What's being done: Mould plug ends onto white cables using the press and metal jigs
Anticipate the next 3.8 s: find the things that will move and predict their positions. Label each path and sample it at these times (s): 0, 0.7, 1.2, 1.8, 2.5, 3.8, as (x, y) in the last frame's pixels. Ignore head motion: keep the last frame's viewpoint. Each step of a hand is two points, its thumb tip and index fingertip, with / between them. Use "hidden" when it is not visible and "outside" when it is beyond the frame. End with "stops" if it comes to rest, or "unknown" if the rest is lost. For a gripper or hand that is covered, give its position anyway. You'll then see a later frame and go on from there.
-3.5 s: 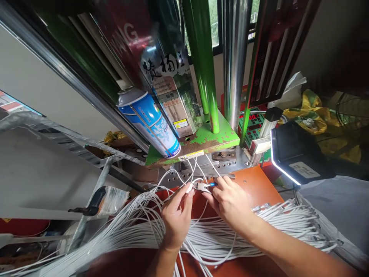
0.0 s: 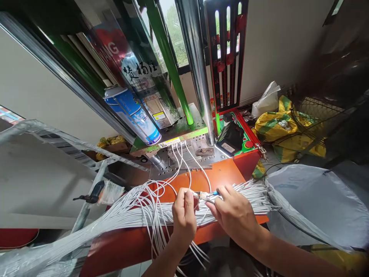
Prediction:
blue-handled cutters: (212, 195) (212, 196) (211, 195) (211, 198) (210, 212) (284, 194)
left hand: (189, 192)/(193, 204) (194, 189)/(193, 201) (195, 189)/(193, 203) (190, 191)/(194, 201) (197, 188)/(193, 207) (192, 194)/(195, 205)
right hand: (210, 200)/(218, 208) (211, 203)/(220, 210) (212, 199)/(222, 206) (209, 204)/(217, 213) (208, 203)/(224, 228) (271, 201)/(275, 207)

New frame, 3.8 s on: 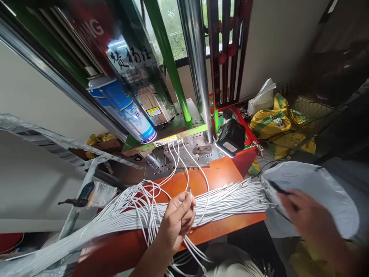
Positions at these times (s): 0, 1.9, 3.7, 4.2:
blue-handled cutters: (284, 193) (220, 165) stops
bunch of white cables with moulded plugs: (178, 154) (170, 153) (185, 192) (195, 189)
left hand: (191, 195)/(194, 206) (176, 159)/(169, 147) (183, 191)/(189, 188) (184, 193)/(191, 190)

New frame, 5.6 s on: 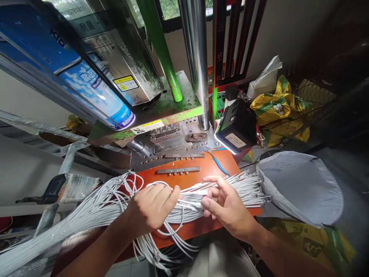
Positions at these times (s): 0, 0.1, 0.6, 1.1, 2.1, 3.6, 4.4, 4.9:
bunch of white cables with moulded plugs: (184, 199) (183, 200) (148, 190) (131, 188) hidden hidden hidden hidden
bunch of four white cables: hidden hidden hidden hidden (190, 208) (178, 184) stops
left hand: (177, 195)/(180, 189) (177, 195)/(180, 190) (130, 189)/(138, 182) (112, 190)/(119, 183) (196, 213)/(198, 225) (187, 178)/(186, 183) (185, 176)/(183, 182) (184, 174)/(181, 183)
right hand: (200, 197)/(203, 183) (198, 200)/(202, 184) (191, 196)/(190, 188) (184, 193)/(187, 198) (196, 195)/(200, 202) (193, 176)/(194, 179) stops

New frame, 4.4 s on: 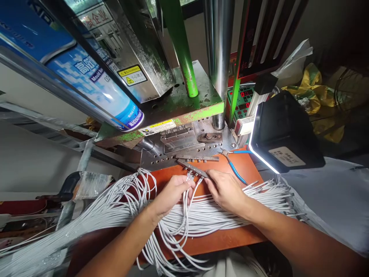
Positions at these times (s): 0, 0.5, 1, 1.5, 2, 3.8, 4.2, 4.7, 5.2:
metal jig bar with pins: (194, 169) (193, 170) (193, 169) (191, 171) (191, 171) (186, 172) (177, 131) hidden hidden
bunch of four white cables: (189, 189) (190, 188) (190, 186) (188, 189) (186, 189) (188, 184) (182, 147) (183, 143) (181, 147)
left hand: (198, 182)/(195, 189) (197, 181)/(194, 189) (192, 175)/(188, 183) (191, 173)/(187, 183) (188, 172)/(185, 180) (199, 212)/(198, 196) (186, 161)/(185, 172) (184, 140)/(184, 149) (174, 141)/(180, 133)
right hand: (207, 180)/(209, 185) (207, 179)/(209, 185) (207, 178)/(209, 183) (205, 182)/(207, 186) (205, 180)/(206, 184) (205, 178)/(203, 179) (193, 126)/(192, 133) unknown

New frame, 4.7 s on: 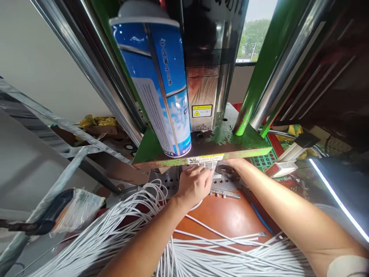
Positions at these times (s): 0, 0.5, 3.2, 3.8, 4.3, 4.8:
bunch of four white cables: (203, 172) (202, 176) (197, 186) stops
bunch of four white cables: hidden hidden hidden (257, 276) (221, 272) (240, 263)
left hand: (211, 171)/(208, 180) (200, 170)/(206, 163) outside (256, 275)/outside outside outside

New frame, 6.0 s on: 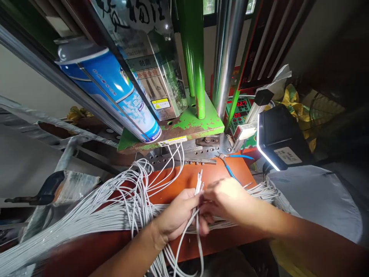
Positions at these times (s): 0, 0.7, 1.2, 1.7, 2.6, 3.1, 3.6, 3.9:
metal jig bar with pins: (198, 162) (198, 162) (198, 164) (202, 172) (204, 171) (208, 174) (205, 171) (205, 172)
bunch of four white cables: (198, 196) (195, 185) (192, 183) (204, 184) (202, 184) (200, 184) (199, 186) (200, 188)
left hand: (208, 191)/(208, 206) (205, 185)/(205, 195) (205, 179)/(203, 183) (216, 181)/(213, 191) (209, 177)/(206, 187) (204, 172)/(198, 176) (199, 176)/(197, 182) (204, 179)/(200, 184)
right hand: (206, 204)/(210, 206) (203, 176)/(200, 180) (209, 169)/(207, 169) (217, 183)/(217, 188) stops

